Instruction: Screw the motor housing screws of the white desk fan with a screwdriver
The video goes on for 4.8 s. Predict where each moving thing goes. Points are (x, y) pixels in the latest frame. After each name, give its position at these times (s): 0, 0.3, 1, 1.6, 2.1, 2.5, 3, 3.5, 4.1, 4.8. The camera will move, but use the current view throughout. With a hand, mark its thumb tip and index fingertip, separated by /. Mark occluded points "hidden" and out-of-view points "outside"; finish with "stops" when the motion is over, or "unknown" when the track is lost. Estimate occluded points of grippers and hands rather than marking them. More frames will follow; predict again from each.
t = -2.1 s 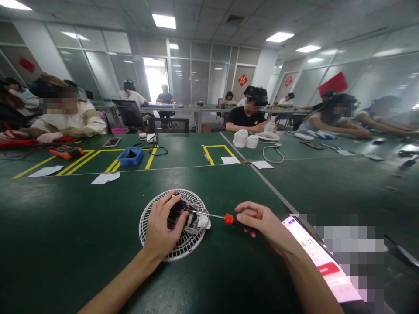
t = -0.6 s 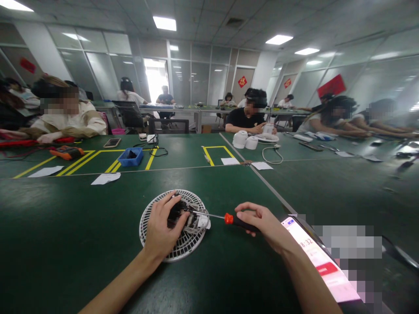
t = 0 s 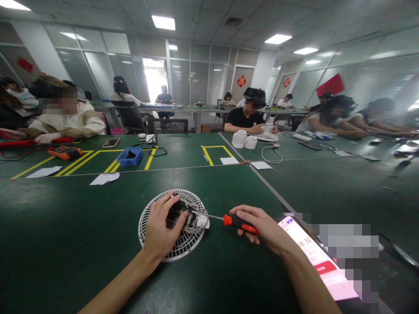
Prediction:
right hand: (233, 209)/(230, 212) (236, 215)/(235, 209) (234, 211)/(233, 213) (234, 210)/(231, 214) (232, 222)/(230, 214) (234, 214)/(230, 215) (234, 226)/(232, 213) (235, 217)/(228, 217) (236, 229)/(233, 212) (233, 219)/(232, 212)

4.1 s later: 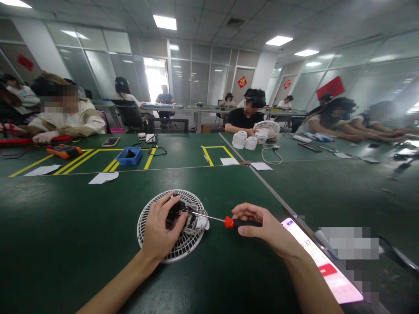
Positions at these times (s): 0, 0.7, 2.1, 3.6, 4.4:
right hand: (236, 230)/(233, 213) (233, 220)/(232, 213) (235, 211)/(228, 217) (234, 218)/(232, 212) (235, 220)/(236, 210)

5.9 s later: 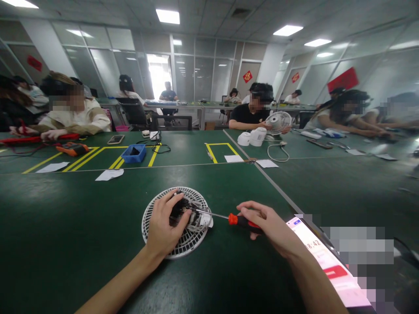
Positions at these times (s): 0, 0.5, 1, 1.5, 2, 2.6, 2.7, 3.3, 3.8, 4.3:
red and black screwdriver: (233, 219) (234, 218) (233, 218) (234, 219) (234, 219) (245, 197) (247, 195) (252, 222) (235, 215) (234, 215)
right hand: (239, 211)/(236, 211) (238, 214)/(239, 211) (239, 224)/(242, 212) (238, 213)/(239, 211) (239, 213)/(241, 211) (251, 200)/(260, 189) (255, 198)/(269, 184) (252, 191)/(257, 188) (224, 211)/(228, 203) (225, 214)/(226, 204)

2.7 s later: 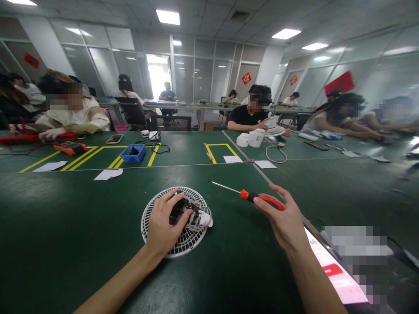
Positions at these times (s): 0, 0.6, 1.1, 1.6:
red and black screwdriver: (245, 194) (251, 221) (234, 215) (232, 215)
right hand: (253, 197)/(268, 184) (251, 191)/(256, 188) (223, 211)/(227, 203) (224, 214)/(225, 204)

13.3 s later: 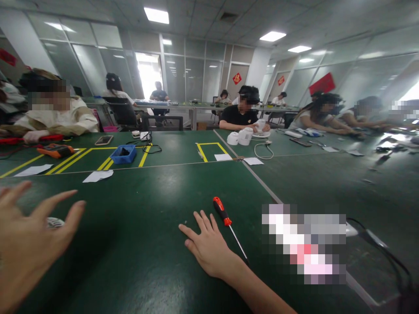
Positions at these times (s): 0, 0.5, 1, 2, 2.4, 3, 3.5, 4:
white fan grille with motor: (54, 224) hidden hidden (173, 208) stops
right hand: (185, 241)/(179, 225) (177, 247)/(179, 222) (186, 233)/(183, 221) (192, 237)/(183, 246) (188, 243)/(174, 241) (186, 251)/(166, 238) (180, 257)/(162, 240) (205, 222)/(197, 211)

